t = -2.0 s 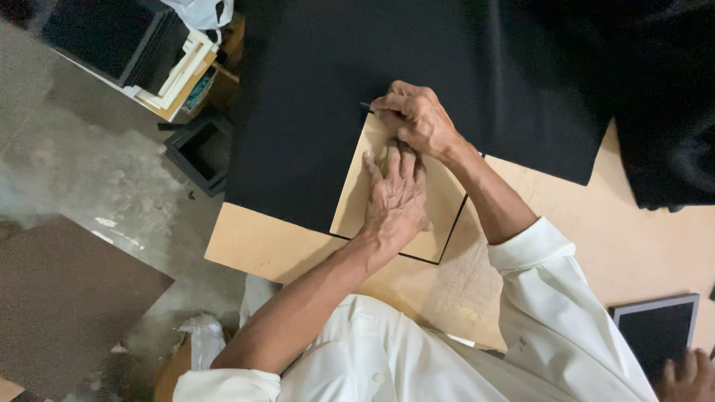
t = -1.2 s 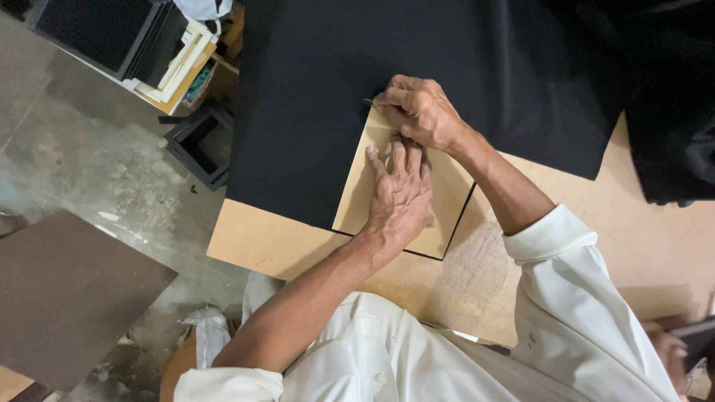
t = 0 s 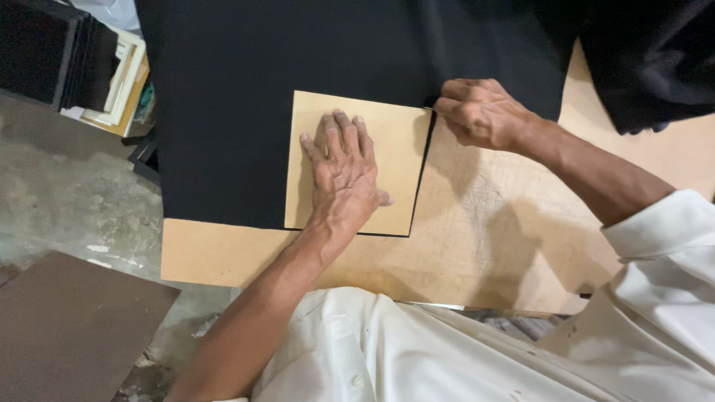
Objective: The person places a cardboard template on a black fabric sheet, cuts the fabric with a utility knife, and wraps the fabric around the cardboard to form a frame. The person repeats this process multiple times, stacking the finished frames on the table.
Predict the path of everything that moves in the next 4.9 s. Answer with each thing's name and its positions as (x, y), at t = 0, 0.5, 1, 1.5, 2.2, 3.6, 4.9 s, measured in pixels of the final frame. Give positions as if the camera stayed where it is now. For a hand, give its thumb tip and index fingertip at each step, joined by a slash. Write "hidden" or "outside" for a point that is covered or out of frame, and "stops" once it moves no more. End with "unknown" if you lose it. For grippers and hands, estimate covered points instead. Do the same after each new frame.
square tan cardboard template: (357, 163) (357, 163) (357, 163) (357, 163) (357, 163) (353, 171) (461, 239)
small utility knife blade: (432, 108) (514, 67) (389, 84) (303, 95) (307, 97) hidden hidden
left hand: (389, 202)/(356, 118) (392, 208)/(363, 125) (346, 168)/(378, 142) (368, 163)/(396, 131) (377, 174)/(411, 141) (323, 206)/(289, 165) (322, 243)/(321, 242)
right hand: (450, 111)/(443, 112) (504, 99)/(509, 99) (274, 210)/(274, 198) (299, 111)/(302, 103) (306, 116)/(304, 114) (398, 210)/(421, 192) (483, 284)/(491, 278)

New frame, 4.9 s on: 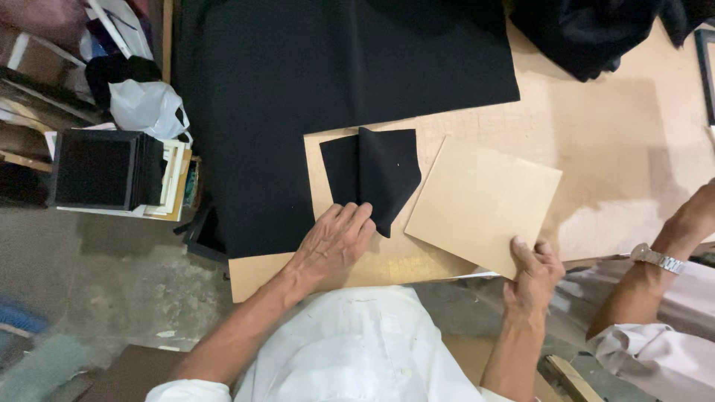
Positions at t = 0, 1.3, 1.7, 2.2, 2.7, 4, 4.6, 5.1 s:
square tan cardboard template: (483, 207) (464, 192) stops
large black fabric sheet: (346, 67) (346, 67) (346, 67) (346, 67) (352, 75) (349, 87) (329, 84) (336, 93)
black fabric square: (372, 176) (412, 256) (449, 222) outside hidden hidden hidden hidden
left hand: (360, 230)/(359, 229) (389, 296)/(375, 288) (403, 216)/(398, 197) (328, 213)/(318, 202) (289, 210)/(267, 198) (208, 77)/(180, 85) unknown
right hand: (518, 242)/(523, 234) (394, 148)/(385, 131) (451, 212)/(444, 195) outside (493, 97)/(528, 79) (515, 24)/(527, 8) (408, 6)/outside (485, 44)/(498, 25)

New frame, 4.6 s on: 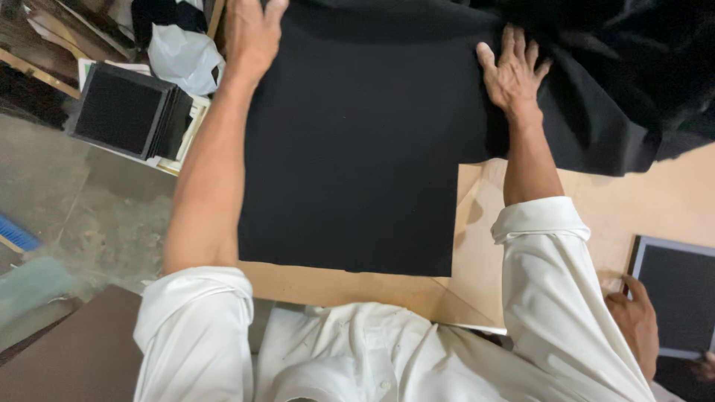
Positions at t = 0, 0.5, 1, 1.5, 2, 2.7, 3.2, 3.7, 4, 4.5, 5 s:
square tan cardboard template: (483, 246) (483, 246) (483, 246) (607, 309) (416, 208) stops
large black fabric sheet: (380, 106) (396, 145) stops
right hand: (481, 50)/(512, 25) (553, 119)/(571, 103) (491, 298)/(518, 294) (622, 358)/(637, 352) (467, 236)/(470, 222) (463, 245)/(469, 228) stops

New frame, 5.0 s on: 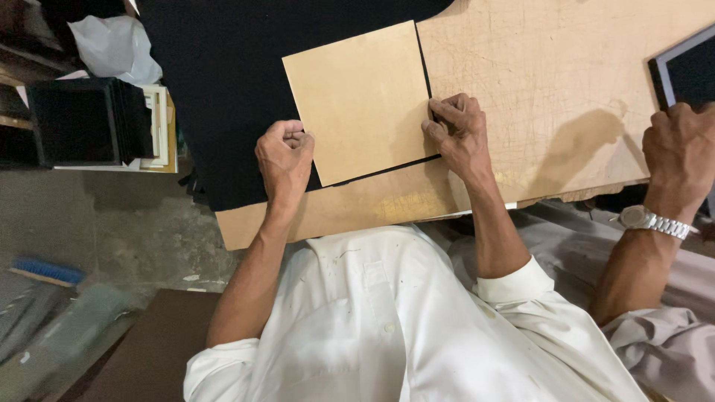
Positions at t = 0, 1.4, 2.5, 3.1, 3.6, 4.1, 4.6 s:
small utility knife blade: hidden (500, 125) (279, 41) (277, 46) (318, 5) outside outside
left hand: (307, 135)/(300, 126) (393, 152)/(381, 69) (393, 147)/(372, 60) (386, 132)/(374, 63) (384, 121)/(369, 61) (391, 145)/(373, 57) (395, 154)/(372, 58)
right hand: (427, 125)/(433, 101) (499, 134)/(509, 117) (300, 36)/(283, 32) (294, 42)/(285, 41) (324, 42)/(324, 37) (441, 7)/(443, 10) outside

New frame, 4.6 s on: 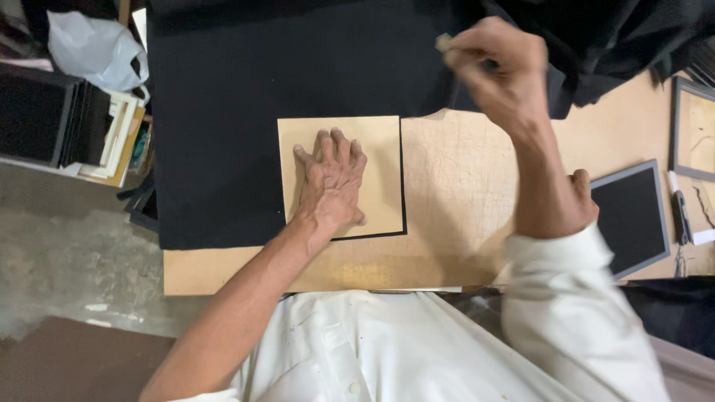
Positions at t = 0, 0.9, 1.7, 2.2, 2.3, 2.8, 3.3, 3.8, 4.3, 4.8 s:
small utility knife blade: (445, 44) (285, 123) (286, 119) (330, 168) (339, 178) (385, 229) (354, 174) (351, 179) (431, 208) (431, 206)
large black fabric sheet: (335, 61) (335, 61) (335, 61) (335, 61) (335, 61) (335, 61) (357, 47) (348, 52) (352, 36) (365, 25)
left hand: (361, 224)/(355, 142) (345, 190)/(371, 150) (338, 198)/(374, 151) (344, 191)/(379, 151) (347, 187)/(382, 150) (291, 190)/(273, 148) (188, 157)/(165, 157) (152, 136)/(116, 125) (383, 114)/(385, 89) (392, 74)/(386, 67)
right hand: (450, 66)/(452, 62) (280, 135)/(280, 129) (285, 134)/(282, 135) (277, 237)/(289, 219) (282, 267)/(284, 251) (376, 237)/(383, 233) (352, 187)/(354, 184) (352, 189)/(353, 187) (431, 214)/(433, 211) (432, 213)/(435, 210)

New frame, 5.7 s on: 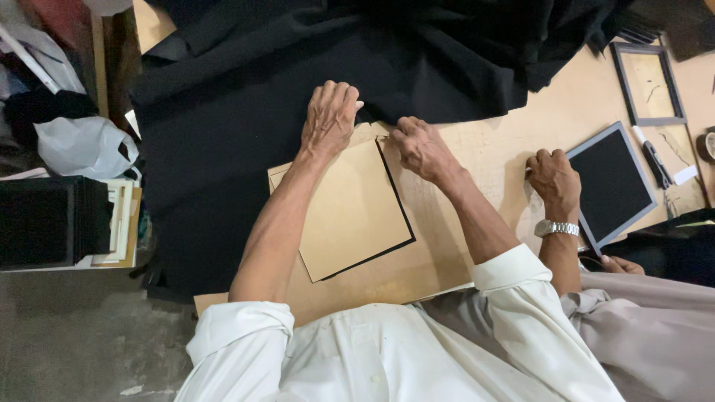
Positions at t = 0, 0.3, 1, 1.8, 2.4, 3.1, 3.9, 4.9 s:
square tan cardboard template: (344, 209) (344, 209) (340, 204) (422, 210) (435, 206) (405, 220) (398, 240) (428, 234)
small utility knife blade: (382, 138) (447, 155) stops
large black fabric sheet: (324, 73) (327, 75) (327, 75) (327, 75) (327, 75) (327, 75) (361, 55) (365, 77)
black fabric square: (350, 212) (350, 212) (350, 212) (355, 212) (360, 211) (610, 36) hidden hidden
left hand: (361, 104)/(354, 102) (367, 105)/(353, 95) (338, 267)/(312, 239) (378, 211)/(361, 175) (363, 207)/(349, 160) outside (413, 112)/(423, 97) (477, 86)/(475, 66)
right hand: (404, 145)/(396, 137) (454, 166)/(460, 146) (391, 219)/(407, 200) (466, 239)/(469, 232) (473, 242)/(475, 232) (522, 174)/(525, 164) (447, 261)/(449, 252) (464, 249)/(465, 237)

